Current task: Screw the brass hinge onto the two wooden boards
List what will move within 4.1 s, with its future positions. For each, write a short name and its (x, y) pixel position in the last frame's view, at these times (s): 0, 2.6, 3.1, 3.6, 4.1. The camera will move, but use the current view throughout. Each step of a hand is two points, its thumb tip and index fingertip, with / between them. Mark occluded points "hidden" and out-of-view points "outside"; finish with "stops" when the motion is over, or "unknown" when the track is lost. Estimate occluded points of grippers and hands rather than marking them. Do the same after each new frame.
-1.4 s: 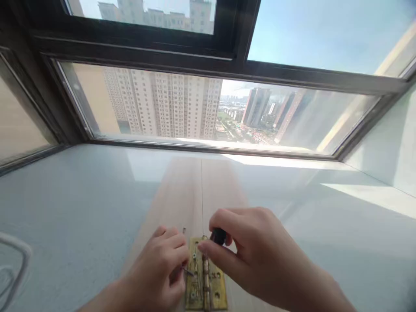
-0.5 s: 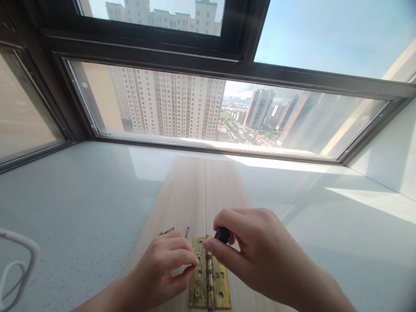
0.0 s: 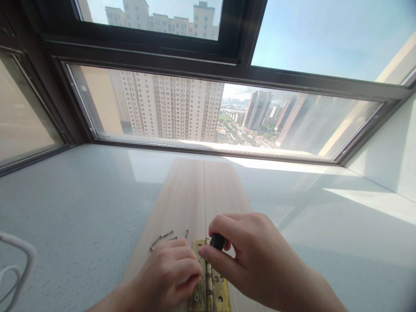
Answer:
black-handled screwdriver: (217, 242) (203, 263) (201, 268) (197, 269) (198, 267)
right hand: (205, 248)/(221, 251) (195, 272)/(206, 266) (195, 275)/(204, 270) (191, 278)/(199, 267) (199, 274)/(203, 267)

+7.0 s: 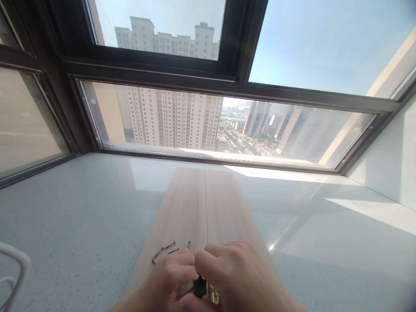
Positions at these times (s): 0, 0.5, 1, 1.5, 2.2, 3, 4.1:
black-handled screwdriver: (200, 286) (202, 290) (201, 284) (200, 272) (198, 270) (208, 269) (222, 245)
right hand: (189, 305)/(206, 281) (192, 304)/(207, 281) (192, 300)/(207, 284) (183, 297)/(206, 276) (193, 282)/(206, 281) (204, 282)/(216, 284) (216, 251)/(220, 254)

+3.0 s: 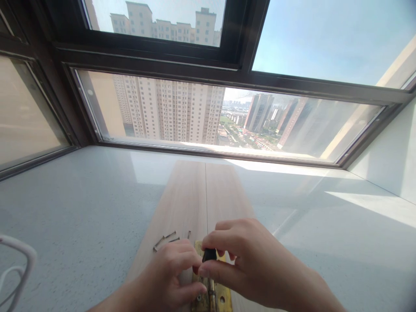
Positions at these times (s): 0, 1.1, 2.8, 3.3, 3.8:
black-handled screwdriver: (209, 257) (224, 234) (209, 261) (207, 261) (204, 263)
left hand: (208, 287)/(200, 280) (200, 285)/(206, 283) (202, 276)/(202, 275) (212, 276)/(207, 282) (202, 271)/(204, 281)
right hand: (205, 269)/(217, 270) (217, 239)/(221, 242) (203, 276)/(215, 273) (196, 281)/(216, 267) (197, 273)/(213, 272)

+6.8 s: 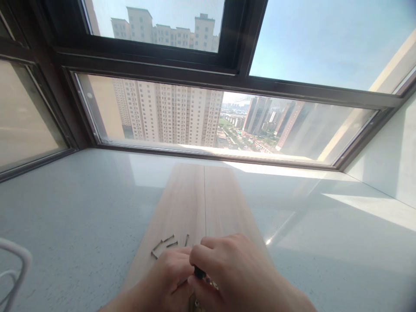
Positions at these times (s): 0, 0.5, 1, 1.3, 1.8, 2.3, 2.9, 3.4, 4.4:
black-handled screwdriver: (200, 273) (202, 272) (208, 271) (208, 271) (208, 272) (209, 272) (209, 274) (202, 286) (200, 268)
left hand: (201, 276)/(201, 289) (194, 280)/(195, 280) (197, 280)/(197, 278) (199, 279)/(199, 283) (196, 282)/(198, 286) (194, 282)/(197, 284) (192, 285)/(193, 289) (204, 285)/(194, 295) (200, 281)/(197, 293)
right hand: (198, 283)/(204, 278) (202, 281)/(210, 279) (205, 284)/(213, 280) (206, 282)/(216, 278) (207, 284)/(218, 280) (208, 282)/(219, 280) (208, 283)/(217, 279) (199, 294)/(207, 284) (192, 279)/(204, 275)

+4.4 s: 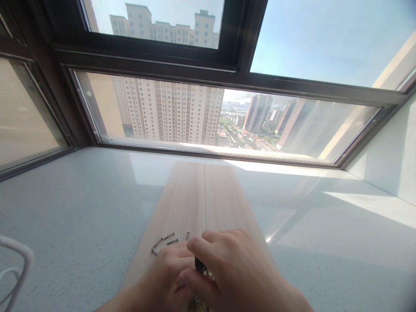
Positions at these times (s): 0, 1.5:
right hand: (192, 275)/(204, 272) (194, 282)/(197, 278)

